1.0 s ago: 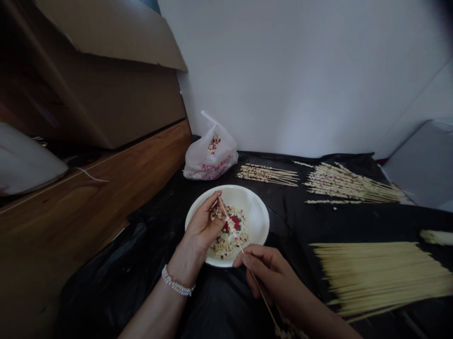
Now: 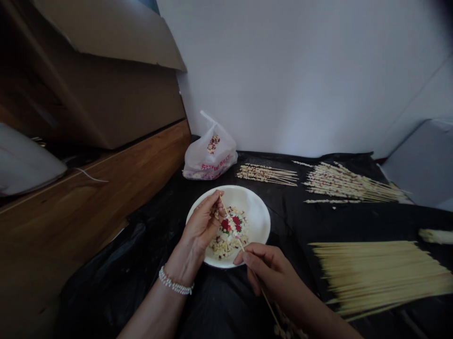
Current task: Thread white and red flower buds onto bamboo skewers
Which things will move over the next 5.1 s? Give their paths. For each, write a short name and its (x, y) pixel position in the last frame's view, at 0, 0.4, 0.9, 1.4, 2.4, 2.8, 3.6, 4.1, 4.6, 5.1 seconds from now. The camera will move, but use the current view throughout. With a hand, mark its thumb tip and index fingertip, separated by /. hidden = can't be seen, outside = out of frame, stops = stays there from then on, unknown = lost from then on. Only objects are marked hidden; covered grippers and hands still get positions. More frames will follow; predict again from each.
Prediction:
bamboo skewer with flower buds: (243, 250) (250, 243) (248, 245) (246, 248) (242, 251) stops
handful of flower buds: (216, 214) (228, 222) (220, 215) (217, 214) stops
left hand: (221, 194)/(221, 195) (240, 203)/(237, 206) (225, 210)/(224, 194) (219, 208)/(216, 189) (225, 219)/(221, 193) (227, 216)/(222, 192) (226, 212)/(222, 191) (228, 214)/(222, 192) (222, 206)/(220, 190) (225, 211)/(221, 191)
right hand: (238, 252)/(238, 271) (245, 243)/(242, 259) (243, 245)/(240, 262) (240, 249)/(239, 268) (238, 253)/(235, 271) (239, 252)/(236, 268) (238, 254)/(237, 271) (239, 253)/(236, 268) (236, 254)/(234, 272) (236, 253)/(235, 272)

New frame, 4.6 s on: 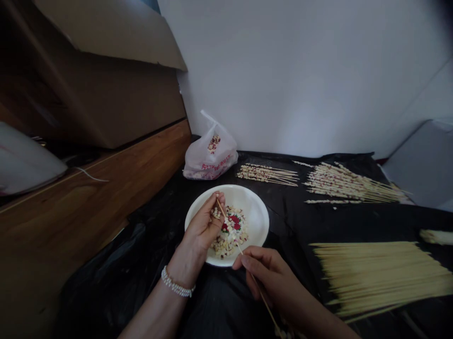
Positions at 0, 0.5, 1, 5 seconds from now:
bamboo skewer with flower buds: (241, 252) (241, 252) (242, 252) (250, 243)
right hand: (236, 254)/(234, 272) (236, 254)/(234, 272) (236, 254)/(233, 270) (245, 242)/(243, 257)

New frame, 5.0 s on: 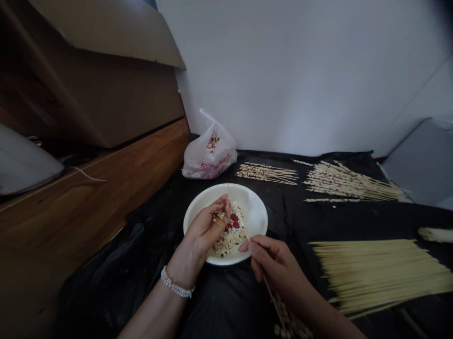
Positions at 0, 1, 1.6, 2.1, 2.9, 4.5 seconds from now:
bamboo skewer with flower buds: (250, 242) (244, 249) (241, 253) stops
right hand: (245, 240)/(243, 256) (240, 252)/(237, 269) (236, 256)/(232, 272) stops

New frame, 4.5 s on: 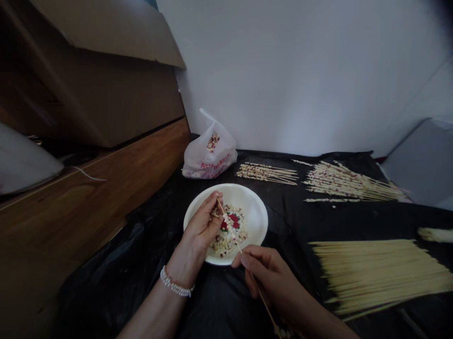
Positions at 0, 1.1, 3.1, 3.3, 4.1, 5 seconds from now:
bamboo skewer with flower buds: (241, 252) (242, 252) (246, 246) stops
handful of flower buds: (215, 212) (214, 213) (225, 218) (226, 219) (217, 215) (217, 214)
left hand: (223, 216)/(220, 192) (227, 218)/(220, 192) (236, 206)/(235, 202) (237, 209)/(236, 203) (218, 207)/(221, 195) (220, 204)/(223, 194)
right hand: (237, 255)/(234, 270) (237, 255)/(232, 271) (242, 248)/(239, 264) stops

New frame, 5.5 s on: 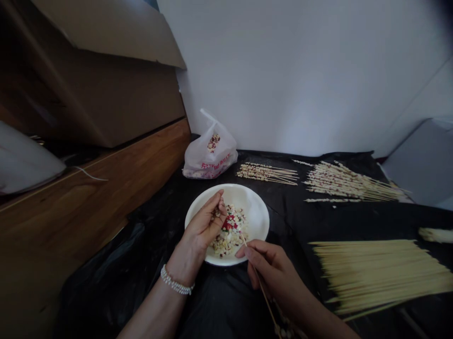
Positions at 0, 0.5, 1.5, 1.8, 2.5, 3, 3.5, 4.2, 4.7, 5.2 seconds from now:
handful of flower buds: (217, 214) (216, 214) (214, 212) (214, 212) (214, 213) (213, 213) (215, 213) (215, 212) (215, 212) (224, 220)
right hand: (240, 247)/(239, 265) (238, 251)/(236, 269) (236, 255)/(233, 273) (235, 254)/(233, 271) (237, 255)/(234, 271) (238, 253)/(235, 269) (238, 252)/(235, 268) (235, 253)/(233, 271) (238, 252)/(235, 270) (243, 244)/(239, 259)

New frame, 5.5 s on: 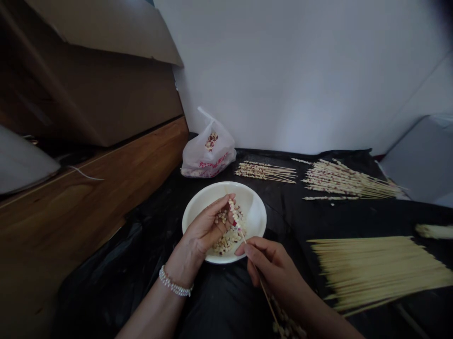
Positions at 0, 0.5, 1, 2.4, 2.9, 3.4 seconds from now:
bamboo skewer with flower buds: (246, 244) (246, 245) (240, 252) stops
handful of flower buds: (222, 217) (218, 214) (214, 212) hidden (214, 212) (214, 212)
right hand: (241, 244)/(238, 260) (240, 245)/(237, 262) (234, 254)/(230, 270) (236, 254)/(230, 269) stops

